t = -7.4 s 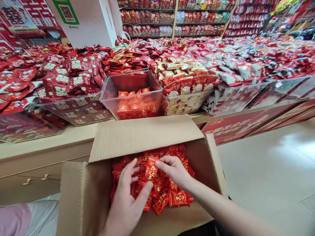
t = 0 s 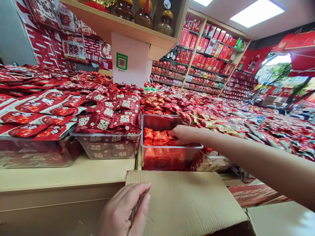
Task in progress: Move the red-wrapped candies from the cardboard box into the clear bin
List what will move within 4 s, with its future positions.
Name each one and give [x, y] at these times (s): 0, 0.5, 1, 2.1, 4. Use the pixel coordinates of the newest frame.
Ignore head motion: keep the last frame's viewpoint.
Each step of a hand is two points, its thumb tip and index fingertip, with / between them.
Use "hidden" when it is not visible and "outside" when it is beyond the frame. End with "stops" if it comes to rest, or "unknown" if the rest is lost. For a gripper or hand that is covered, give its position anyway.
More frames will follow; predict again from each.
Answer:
red-wrapped candy with gold lettering: hidden hidden hidden outside [226, 235]
left hand: [148, 202]/[151, 187] [149, 200]/[151, 188] [149, 200]/[150, 187] outside [180, 226]/[154, 188]

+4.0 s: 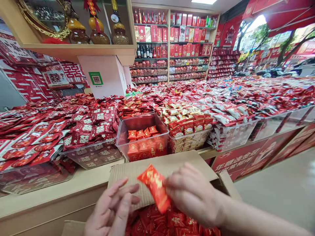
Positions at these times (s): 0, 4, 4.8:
red-wrapped candy with gold lettering: hidden [168, 226] [174, 230]
left hand: [128, 191]/[120, 175] outside/[144, 220] [164, 231]/[159, 216]
right hand: [171, 191]/[164, 194] outside/[176, 225] outside/[178, 233]

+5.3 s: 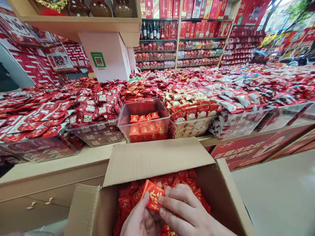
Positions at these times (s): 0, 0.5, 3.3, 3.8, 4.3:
red-wrapped candy with gold lettering: [154, 196] [141, 167] hidden hidden hidden
right hand: [169, 218]/[162, 217] [161, 178]/[151, 178] [138, 123]/[137, 123] [170, 210]/[166, 208] [181, 194]/[180, 196]

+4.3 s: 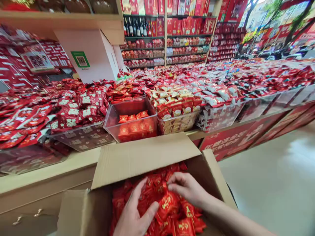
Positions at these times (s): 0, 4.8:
left hand: [153, 204]/[148, 181] [144, 198]/[141, 180]
right hand: [169, 188]/[168, 189] [165, 195]/[173, 203]

